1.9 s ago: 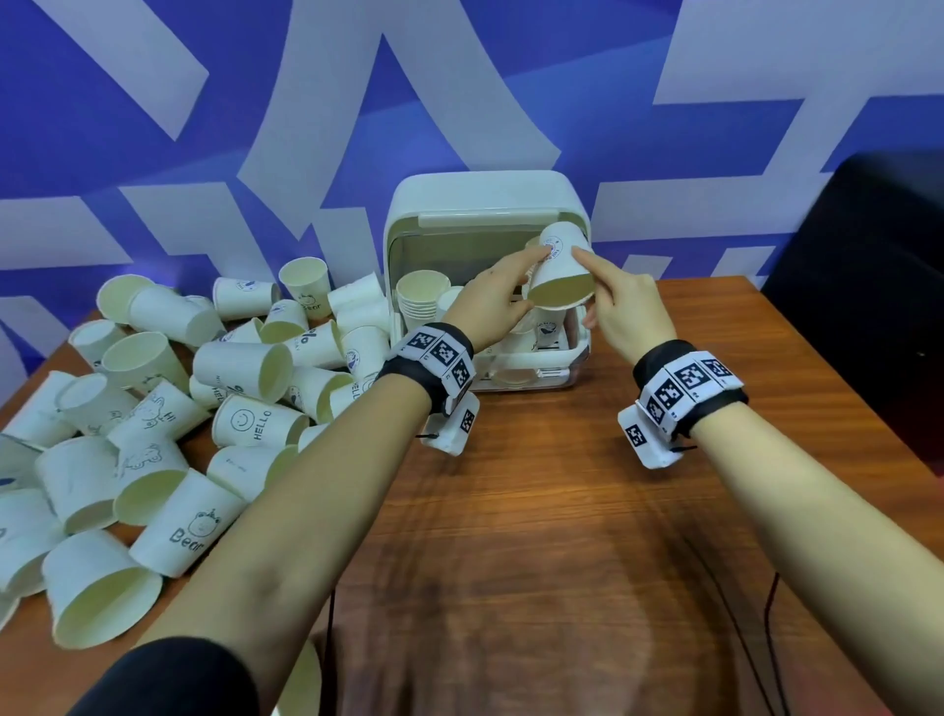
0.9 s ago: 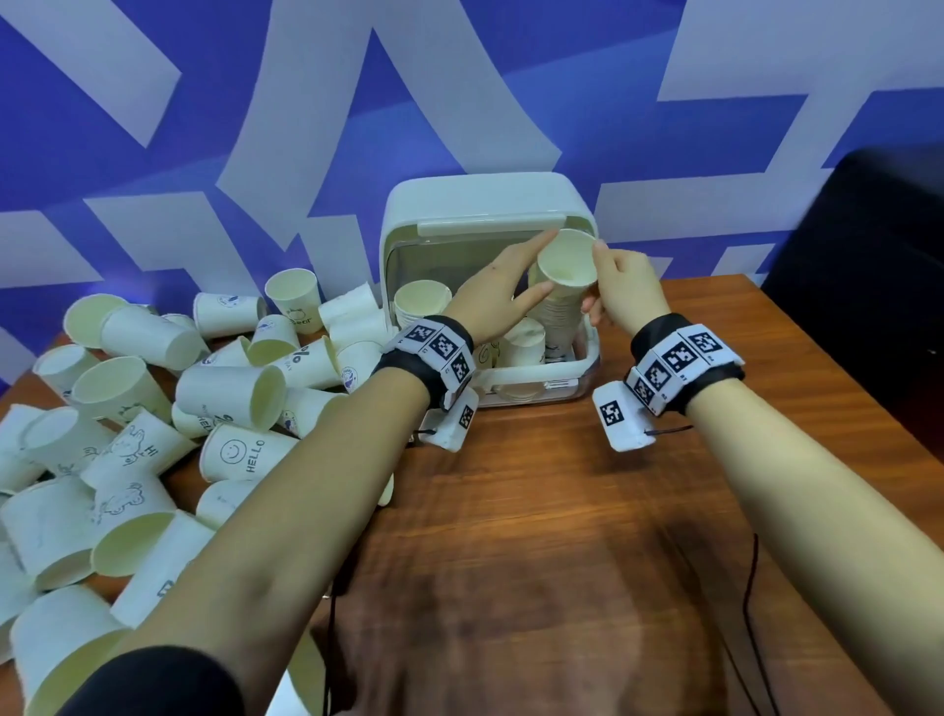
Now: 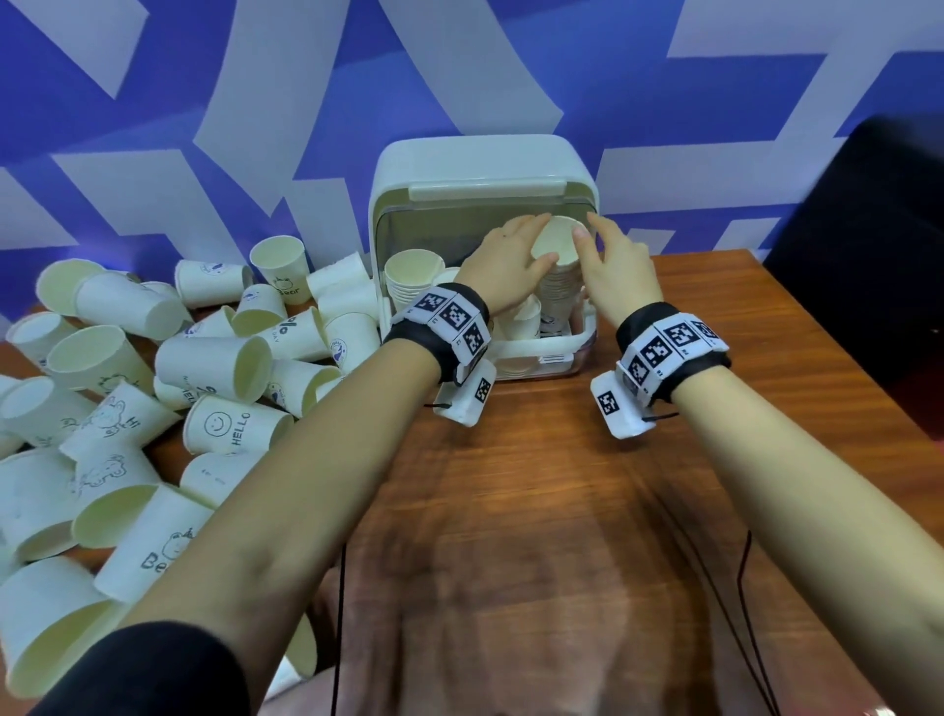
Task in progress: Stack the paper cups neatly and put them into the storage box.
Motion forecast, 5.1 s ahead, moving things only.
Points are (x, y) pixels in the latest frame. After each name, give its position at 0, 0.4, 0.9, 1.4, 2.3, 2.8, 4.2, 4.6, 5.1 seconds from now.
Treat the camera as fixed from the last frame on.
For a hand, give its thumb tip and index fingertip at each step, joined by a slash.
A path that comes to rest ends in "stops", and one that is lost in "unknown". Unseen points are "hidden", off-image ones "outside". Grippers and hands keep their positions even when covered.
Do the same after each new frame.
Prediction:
paper cup with Bear drawing: (295, 655) (295, 655) (295, 655) (264, 645) (404, 497) (489, 373) (517, 317) (526, 335) (524, 318)
left hand: (549, 257)/(542, 215) (513, 266)/(512, 224) (429, 524)/(427, 472) (247, 641)/(260, 609) (405, 588)/(380, 513) (504, 408)/(469, 362) (521, 295)/(503, 267) (519, 322)/(507, 298) (511, 320)/(515, 285)
right hand: (581, 229)/(591, 214) (568, 278)/(576, 245) (414, 525)/(410, 494) outside/(259, 713) (426, 559)/(438, 556) (532, 392)/(523, 354) (527, 279)/(524, 288) (528, 301)/(528, 301) (542, 292)/(547, 278)

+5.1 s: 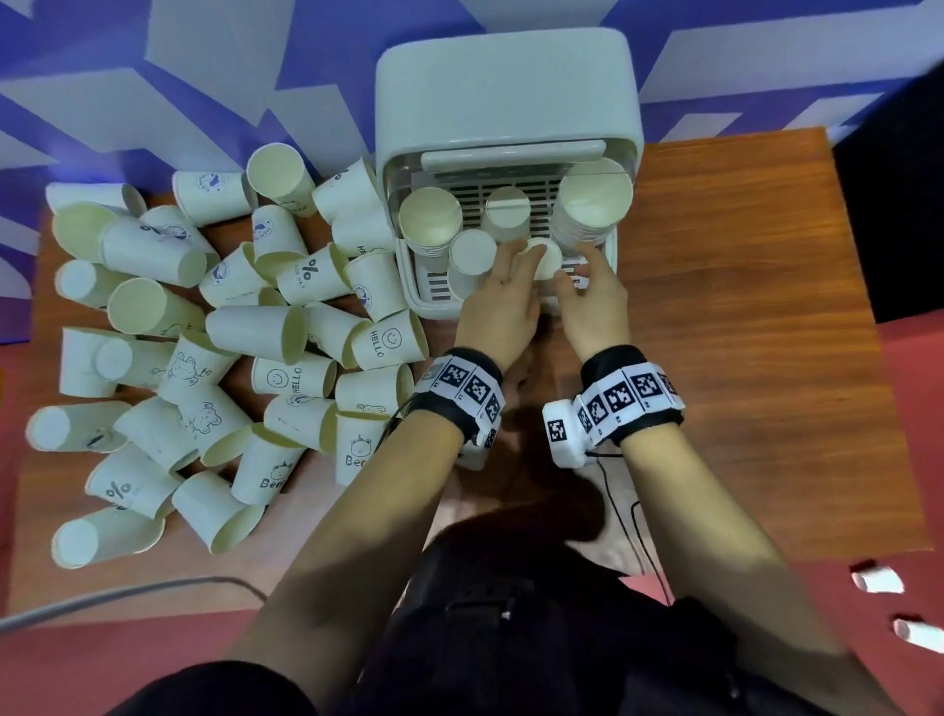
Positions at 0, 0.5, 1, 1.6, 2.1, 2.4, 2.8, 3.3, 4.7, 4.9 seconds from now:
paper cup with HELLO smiley: (389, 340) (389, 340) (389, 340) (386, 342) (384, 318) (430, 285) (464, 254) (470, 244) (474, 263) (474, 263)
left hand: (528, 298)/(535, 252) (411, 345)/(413, 316) (364, 389)/(353, 351) (358, 368)/(350, 329) (355, 336)/(344, 307) (393, 309)/(387, 266) (428, 276)/(433, 234) (461, 281)/(473, 241) (477, 376)/(477, 337) (528, 458)/(511, 420)
right hand: (561, 271)/(570, 242) (471, 344)/(469, 325) (422, 379)/(428, 358) (405, 355)/(402, 338) (409, 334)/(404, 314) (450, 310)/(451, 281) (491, 274)/(481, 251) (492, 274)/(498, 243) (517, 324)/(499, 317) (529, 416)/(520, 405)

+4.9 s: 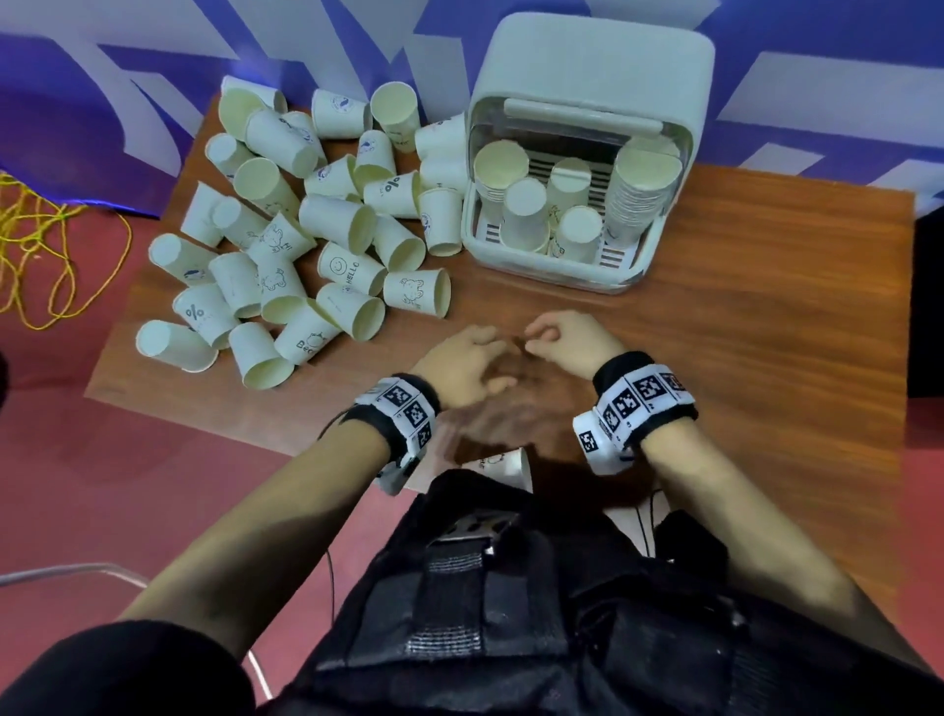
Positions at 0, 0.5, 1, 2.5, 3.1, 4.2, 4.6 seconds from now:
paper cup with Bear drawing: (501, 469) (501, 466) (496, 412) (496, 190) (525, 197) (565, 180) (585, 194)
left hand: (515, 383)/(513, 354) (488, 492)/(490, 433) (484, 444)/(475, 396) (482, 204)/(477, 136) (509, 206)/(516, 151) (558, 195)/(565, 141) (573, 205)/(578, 149)
right hand: (527, 346)/(524, 338) (514, 450)/(516, 430) (513, 414)/(505, 382) (507, 229)/(526, 185) (535, 228)/(550, 193) (595, 229)/(598, 200) (607, 227)/(613, 196)

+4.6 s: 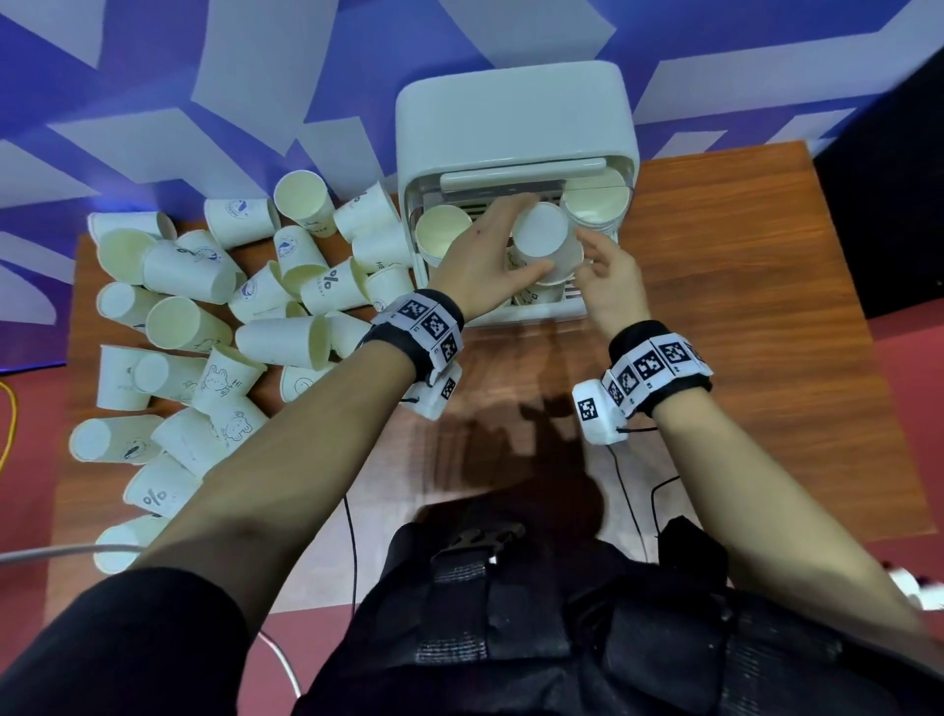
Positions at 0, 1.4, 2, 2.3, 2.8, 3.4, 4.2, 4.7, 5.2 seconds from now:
paper cup with Bear drawing: (544, 241) (540, 275) stops
paper cup with animal drawing: (409, 387) (409, 387) (397, 387) (398, 382) (419, 380) (510, 278) (539, 225) (509, 229) (518, 229)
left hand: (545, 261)/(529, 203) (402, 329)/(419, 309) (372, 401)/(371, 360) (372, 401)/(369, 361) (383, 383)/(390, 342) (452, 279)/(454, 241) (524, 265)/(504, 219) (505, 253)/(507, 211) (522, 250)/(500, 211)
right hand: (577, 267)/(571, 233) (511, 329)/(499, 309) (419, 395)/(413, 363) (421, 398)/(415, 363) (440, 377)/(439, 342) (530, 310)/(534, 250) (570, 260)/(557, 213) (550, 267)/(539, 212) (545, 263)/(538, 207)

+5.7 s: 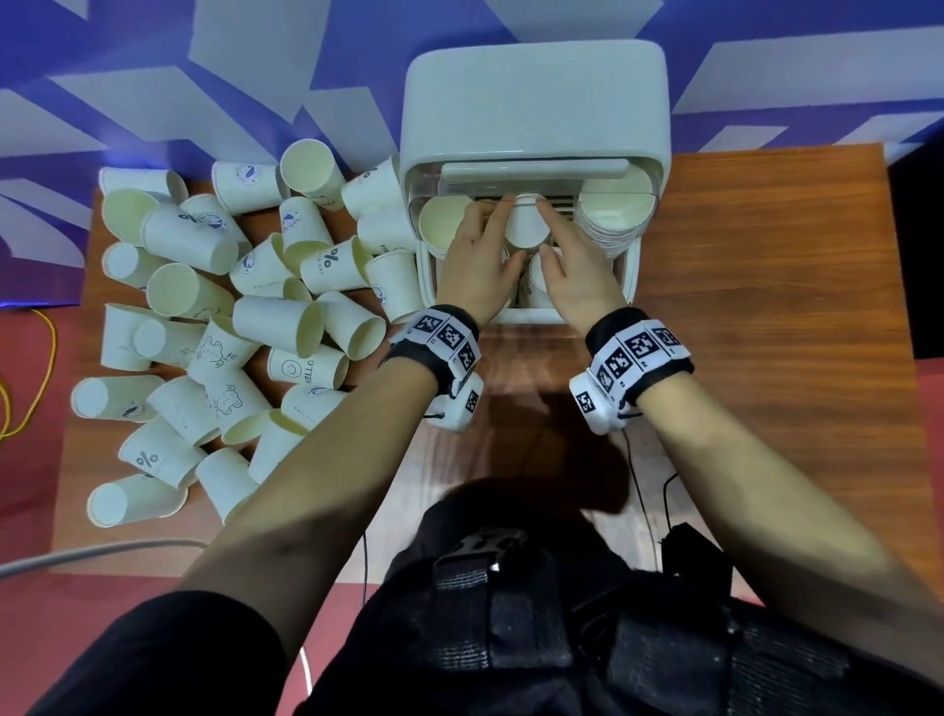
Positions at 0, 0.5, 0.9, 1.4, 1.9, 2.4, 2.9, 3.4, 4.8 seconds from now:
paper cup with blue logo: (313, 406) (313, 406) (313, 406) (313, 406) (313, 406) (313, 406) (313, 406) (328, 416) (431, 286)
left hand: (523, 250)/(507, 198) (526, 241)/(507, 205) (517, 269)/(512, 244) (504, 270)/(501, 243) (421, 325)/(428, 287) (318, 364)/(321, 326) (289, 420)/(286, 381) (329, 442)/(306, 386) (365, 287)/(387, 250)
right hand: (548, 247)/(542, 201) (547, 248)/(546, 205) (529, 255)/(536, 219) (535, 264)/(545, 228) (483, 313)/(480, 277) (367, 358)/(364, 328) (323, 405)/(320, 369) (334, 428)/(351, 414) (457, 310)/(461, 245)

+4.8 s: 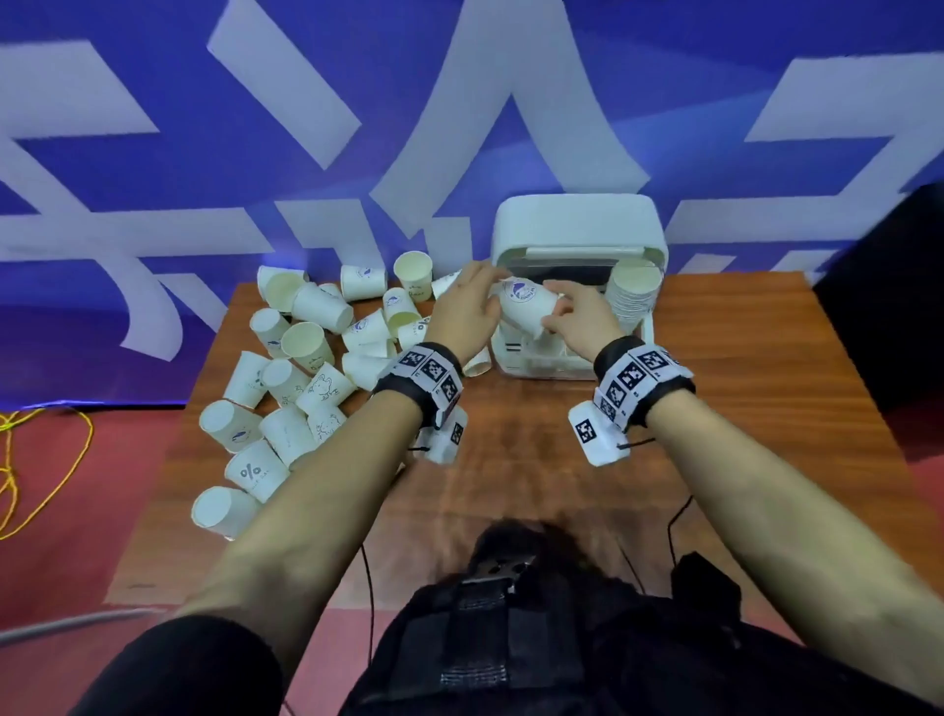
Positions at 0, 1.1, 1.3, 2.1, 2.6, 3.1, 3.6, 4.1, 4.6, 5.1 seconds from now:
paper cup with blue logo: (528, 306) (608, 297) (633, 294) (647, 320) (631, 324) stops
left hand: (492, 296)/(507, 276) (594, 308)/(587, 271) (616, 316)/(610, 278) (614, 322)/(625, 304) (604, 318)/(619, 297) (607, 324)/(623, 294) (594, 333)/(603, 314) (542, 373)/(549, 349) (423, 418)/(424, 390) (362, 398)/(358, 365)
right hand: (545, 321)/(546, 284) (631, 320)/(640, 291) (659, 312)/(660, 299) (656, 341)/(643, 339) (650, 338)/(634, 336) (647, 341)/(629, 340) (649, 355)/(625, 343) (601, 373)/(583, 355) (472, 418)/(463, 403) (403, 396)/(408, 400)

